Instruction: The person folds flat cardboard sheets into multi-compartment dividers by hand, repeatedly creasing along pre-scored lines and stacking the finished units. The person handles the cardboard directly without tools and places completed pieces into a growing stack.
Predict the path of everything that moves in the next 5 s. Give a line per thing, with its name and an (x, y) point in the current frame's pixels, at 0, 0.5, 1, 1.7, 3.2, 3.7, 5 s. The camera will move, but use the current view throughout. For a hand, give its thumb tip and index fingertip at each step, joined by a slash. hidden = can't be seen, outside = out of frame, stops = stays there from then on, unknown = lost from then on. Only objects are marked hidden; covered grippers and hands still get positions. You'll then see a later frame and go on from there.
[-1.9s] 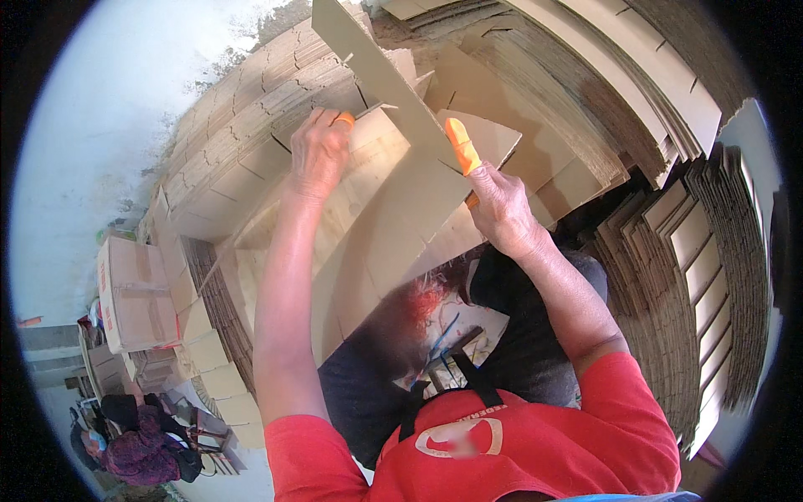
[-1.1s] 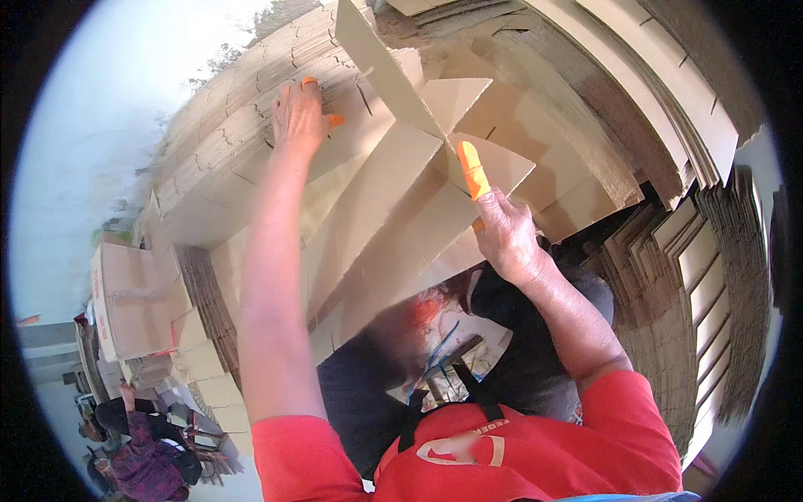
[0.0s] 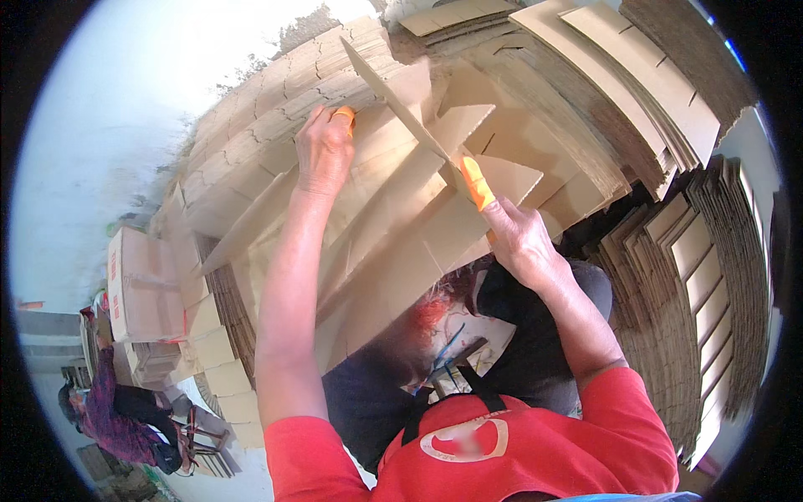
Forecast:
cardboard divider grid: (408, 226) (403, 237) (379, 233) (382, 236) (331, 274) (367, 248) (362, 246)
long slotted cardboard strip: (383, 207) (390, 216) (386, 236) (373, 249) hidden hidden hidden
long slotted cardboard strip: (295, 176) (315, 193) (312, 200) (328, 209) hidden hidden hidden
short slotted cardboard sheet: hidden hidden hidden (509, 143) (414, 202) (427, 218) hidden
left hand: (341, 125)/(348, 117) (350, 138)/(355, 130) (368, 161)/(365, 153) (358, 290)/(343, 265) (394, 264)/(385, 254) stops
right hand: (498, 229)/(472, 190) (504, 243)/(481, 208) (494, 240)/(471, 217) (552, 148)/(552, 127) (489, 224)/(467, 194) (468, 244)/(455, 203) (617, 104)/(626, 88)

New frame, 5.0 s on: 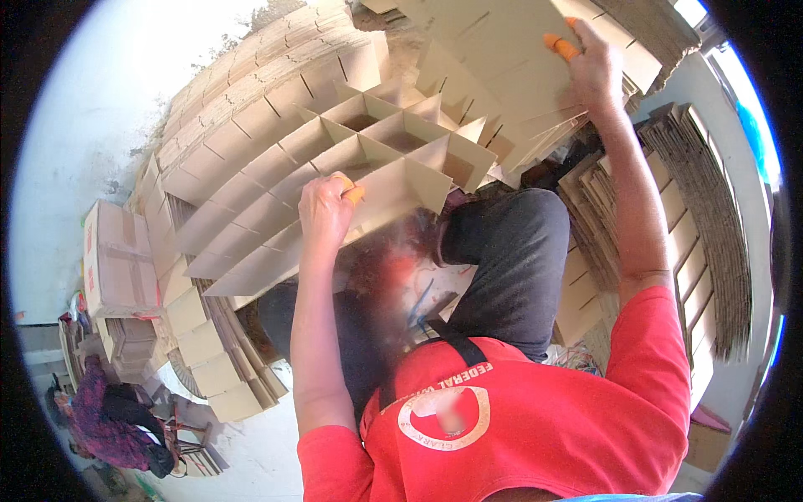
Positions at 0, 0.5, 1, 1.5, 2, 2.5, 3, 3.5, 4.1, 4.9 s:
cardboard divider grid: (326, 182) (283, 200) (272, 206) (271, 215) (271, 215) (287, 201) (297, 197) (286, 203) (255, 227) (267, 217)
short slotted cardboard sheet: (508, 56) (452, 85) (347, 112) (334, 129) (331, 159) (336, 177) hidden hidden hidden hidden
short slotted cardboard sheet: hidden (476, 176) (476, 176) (476, 176) (476, 176) (405, 128) (438, 113) (430, 89) (279, 177) (288, 194)
left hand: (359, 193)/(350, 193) (336, 207)/(315, 180) (335, 207)/(329, 192) (334, 204)/(331, 192) (330, 200)/(329, 189) (334, 206)/(322, 187) (310, 221)/(295, 203) (291, 235)/(278, 219) (292, 233)/(286, 223) (293, 227)/(288, 219)
right hand: (549, 41)/(557, 29) (508, 80)/(501, 84) (403, 104)/(379, 53) (377, 123)/(343, 90) (344, 150)/(312, 124) (404, 101)/(393, 75) (468, 96)/(477, 104) (469, 46)/(465, 13) (288, 147)/(274, 127) (271, 174)/(261, 166)

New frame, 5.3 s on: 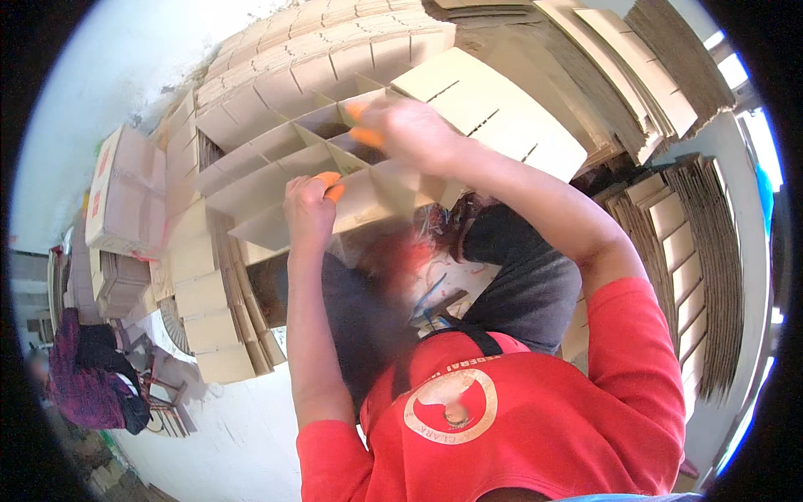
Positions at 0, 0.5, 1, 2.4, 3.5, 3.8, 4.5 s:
cardboard divider grid: (326, 163) (344, 156) (345, 158) (298, 196) (323, 175) (326, 151) (360, 159)
short slotted cardboard sheet: (489, 113) (497, 127) (525, 99) (277, 151) (294, 170) (311, 184) hidden
left hand: (340, 190)/(335, 176) (335, 187)/(330, 175) (332, 193)/(322, 171) (288, 205)/(285, 196) (293, 202)/(291, 190) (300, 200)/(296, 188) (322, 203)/(309, 160)
right hand: (369, 135)/(365, 117) (517, 119)/(531, 103) (569, 76)/(569, 80) (281, 99)/(265, 81) (311, 157)/(301, 148) (335, 174)/(326, 169) (537, 113)/(550, 109)

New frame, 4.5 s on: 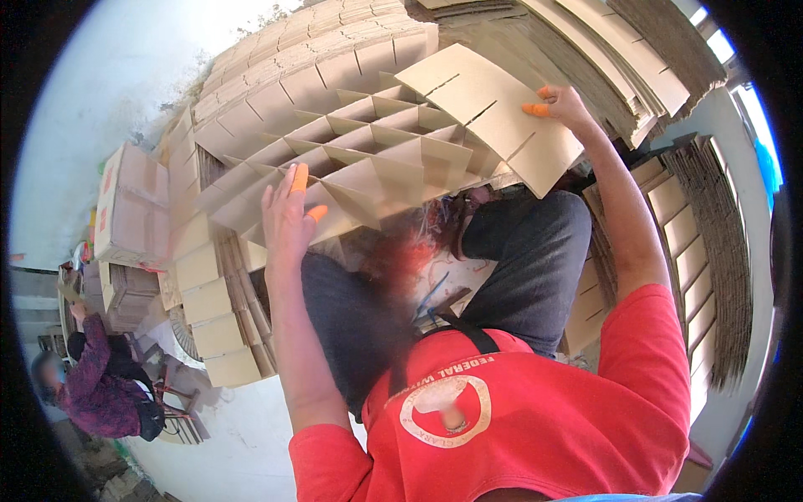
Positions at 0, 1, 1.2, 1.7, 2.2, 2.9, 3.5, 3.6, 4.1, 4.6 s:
cardboard divider grid: (351, 163) (296, 197) (284, 230) (312, 224) (296, 203) (285, 177) (389, 123) (384, 133) (397, 162) outside
short slotted cardboard sheet: (489, 113) (376, 110) (216, 210) (204, 216) (236, 221) hidden hidden hidden hidden hidden
short slotted cardboard sheet: hidden (495, 107) (495, 107) (495, 107) (495, 107) (495, 107) (511, 111) (514, 103) (603, 47) (611, 42)
left hand: (318, 207)/(303, 166) (266, 236)/(253, 223) (268, 232)/(262, 222) (269, 231)/(263, 222) (269, 228)/(264, 221) (297, 212)/(259, 157) (296, 175)/(284, 115) (293, 177)/(288, 124) (299, 165)/(294, 155) (235, 140)/(212, 138)
right hand: (526, 105)/(540, 100) (434, 34)/outside (302, 109)/(286, 73) (242, 146)/(225, 125) (251, 184)/(240, 178) (387, 136)/(381, 97) (548, 121)/(554, 118) (555, 113)/(560, 115) (637, 68)/(643, 67) (629, 65)/(632, 69)

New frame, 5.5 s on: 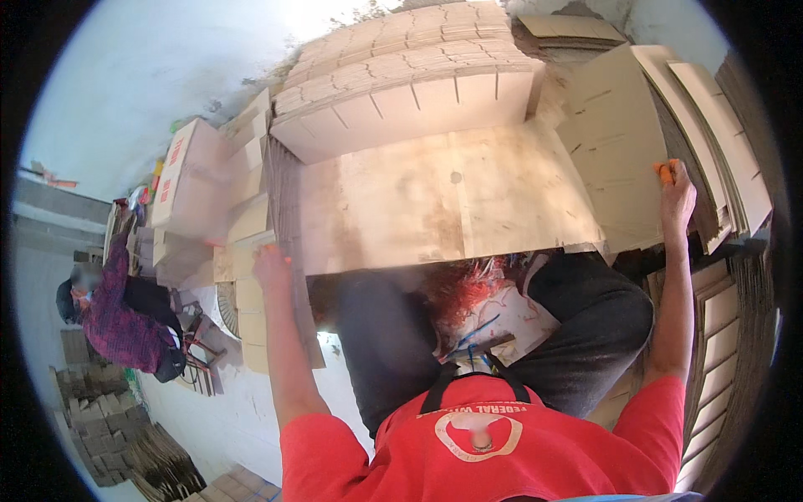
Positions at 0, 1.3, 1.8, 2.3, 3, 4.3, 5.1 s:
short slotted cardboard sheet: (617, 151) (582, 91) (574, 96) (574, 98) (576, 101) (551, 82) (534, 69)
long slotted cardboard strip: (401, 113) (399, 105) (399, 113) (401, 116) (404, 124) (499, 176) (500, 188)
left hand: (276, 254)/(268, 253) (459, 85)/(459, 81) (466, 93)/(465, 82) (465, 94)/(459, 93) (462, 114)/(475, 94) (524, 134)/(507, 113) (467, 91)/(472, 89)
right hand: (663, 163)/(665, 160) (612, 132)/(623, 106) (609, 135)/(619, 109) (608, 137)/(619, 109) (605, 137)/(617, 108) (572, 171)/(574, 128) (567, 177)/(572, 127)

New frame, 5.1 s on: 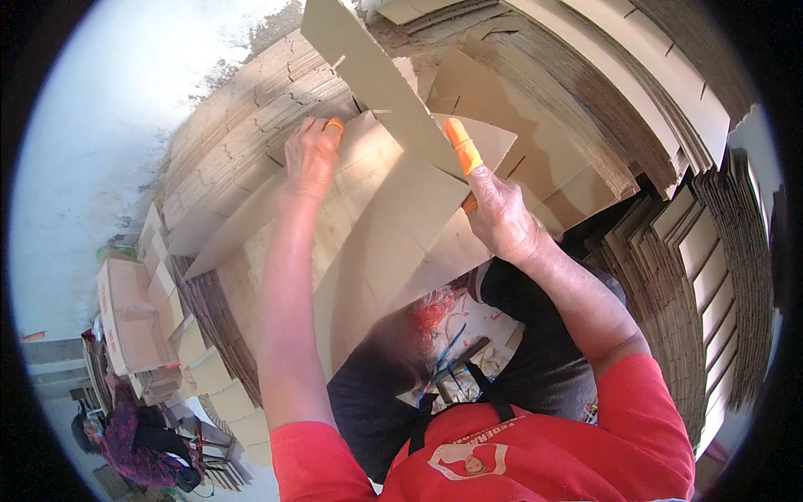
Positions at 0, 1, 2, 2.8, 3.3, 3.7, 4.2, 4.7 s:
short slotted cardboard sheet: (383, 88) (404, 94) (391, 109) (414, 119) (444, 175) (480, 208) (476, 205) hidden
long slotted cardboard strip: (401, 232) (413, 249) (414, 248) (419, 262) (397, 289) (390, 302) (384, 299) (369, 312)
long slotted cardboard strip: (276, 188) (375, 210) (381, 209) (395, 226) (373, 262) (369, 258) (360, 260) (316, 300)
long slotted cardboard strip: hidden (261, 172) (273, 185) (288, 184) (331, 221) (312, 232) (298, 244) (283, 261)
short slotted cardboard sheet: hidden hidden hidden hidden (534, 137) (510, 127) (538, 67) (451, 189)
left hand: (332, 134)/(336, 129) (336, 129)/(308, 108) (322, 121)/(326, 120) (353, 133)/(355, 120) (346, 184)/(337, 158) (341, 292)/(324, 268) (356, 295)/(342, 273) (384, 299)/(371, 293)
right hand: (472, 195)/(456, 139) (490, 215)/(475, 168) (492, 228)/(469, 179) (501, 233)/(472, 192) (508, 226)/(478, 195) (554, 152)/(560, 120) (603, 142)/(607, 95) (558, 243)/(547, 174)

